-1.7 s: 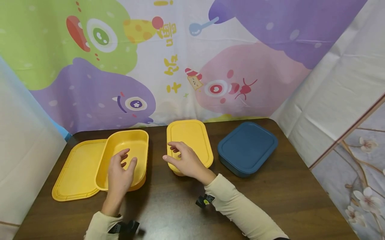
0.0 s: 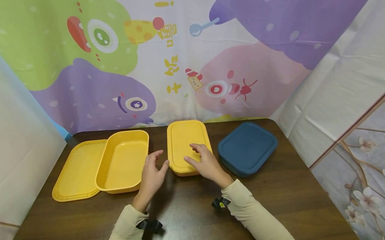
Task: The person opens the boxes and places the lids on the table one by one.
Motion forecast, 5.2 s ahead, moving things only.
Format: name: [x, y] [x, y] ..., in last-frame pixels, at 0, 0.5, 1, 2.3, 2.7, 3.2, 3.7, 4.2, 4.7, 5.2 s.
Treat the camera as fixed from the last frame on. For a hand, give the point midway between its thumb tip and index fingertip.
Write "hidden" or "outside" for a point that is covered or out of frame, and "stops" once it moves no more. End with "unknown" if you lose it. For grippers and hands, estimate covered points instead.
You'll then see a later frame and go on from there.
left hand: [165, 155] [170, 156] [171, 157] [171, 155] [171, 155] [171, 155] [171, 155] [171, 156] [173, 156] [179, 159]
right hand: [186, 150] [193, 150] [199, 150] [206, 152] [212, 153] [209, 156] [201, 158] [200, 158] [202, 159] [208, 160]

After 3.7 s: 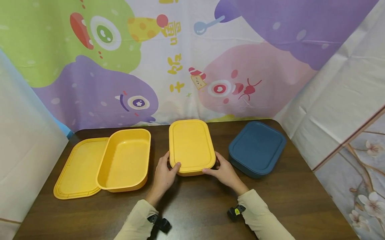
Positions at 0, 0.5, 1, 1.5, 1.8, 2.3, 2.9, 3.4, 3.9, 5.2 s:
yellow plastic box: [192, 153] [192, 153] [195, 154] [199, 156] [203, 157] [208, 158] [213, 159] stops
yellow plastic lid: [192, 145] [192, 145] [194, 146] [199, 148] [203, 149] [208, 151] [213, 152] stops
left hand: [173, 155] [173, 155] [175, 156] [180, 158] [184, 160] [189, 162] [194, 162] [193, 162] [194, 162] [196, 162]
right hand: [204, 158] [202, 158] [204, 159] [210, 161] [214, 163] [219, 165] [224, 166] stops

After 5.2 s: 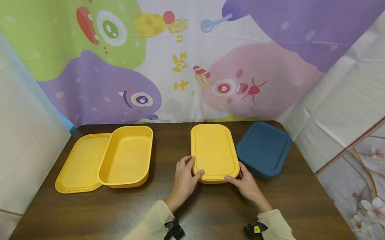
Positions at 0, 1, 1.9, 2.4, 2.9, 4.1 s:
left hand: [197, 161] [217, 173] [218, 176] [218, 176] [218, 175] [219, 170]

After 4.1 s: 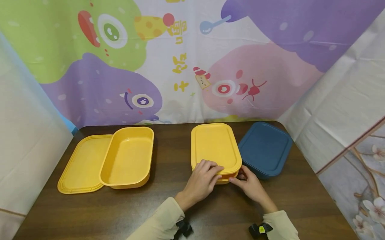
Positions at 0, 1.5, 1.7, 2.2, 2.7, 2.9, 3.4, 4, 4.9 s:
yellow plastic lid: [215, 148] [203, 134] [201, 133] [195, 133] [188, 133] [186, 134] [182, 136] [182, 138] [182, 142]
left hand: [219, 170] [200, 153] [197, 151] [188, 150] [181, 149] [178, 149] [174, 152] [175, 153] [175, 155]

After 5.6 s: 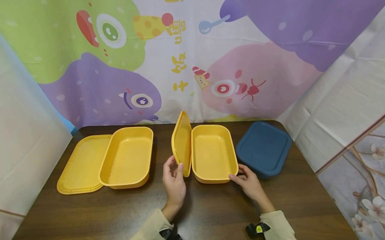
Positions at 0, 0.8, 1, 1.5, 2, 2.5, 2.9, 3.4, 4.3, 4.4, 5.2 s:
yellow plastic lid: [182, 143] [180, 145] [180, 146] [179, 147] [178, 148] [177, 149] [176, 151] [175, 153] [173, 157] stops
left hand: [177, 158] [177, 161] [177, 162] [177, 164] [176, 165] [175, 168] [174, 170] [174, 174] [171, 177] stops

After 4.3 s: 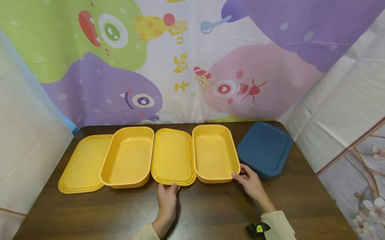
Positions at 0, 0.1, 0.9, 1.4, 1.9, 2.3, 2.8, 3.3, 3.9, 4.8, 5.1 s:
left hand: [172, 177] [172, 177] [172, 179] [176, 182] [181, 169] [187, 166] [191, 164] [193, 166] [197, 161] [216, 157] [223, 156]
right hand: [230, 166] [230, 165] [230, 166] [230, 166] [231, 165] [231, 166] [232, 167] [236, 170] [242, 169] [252, 161] [257, 159]

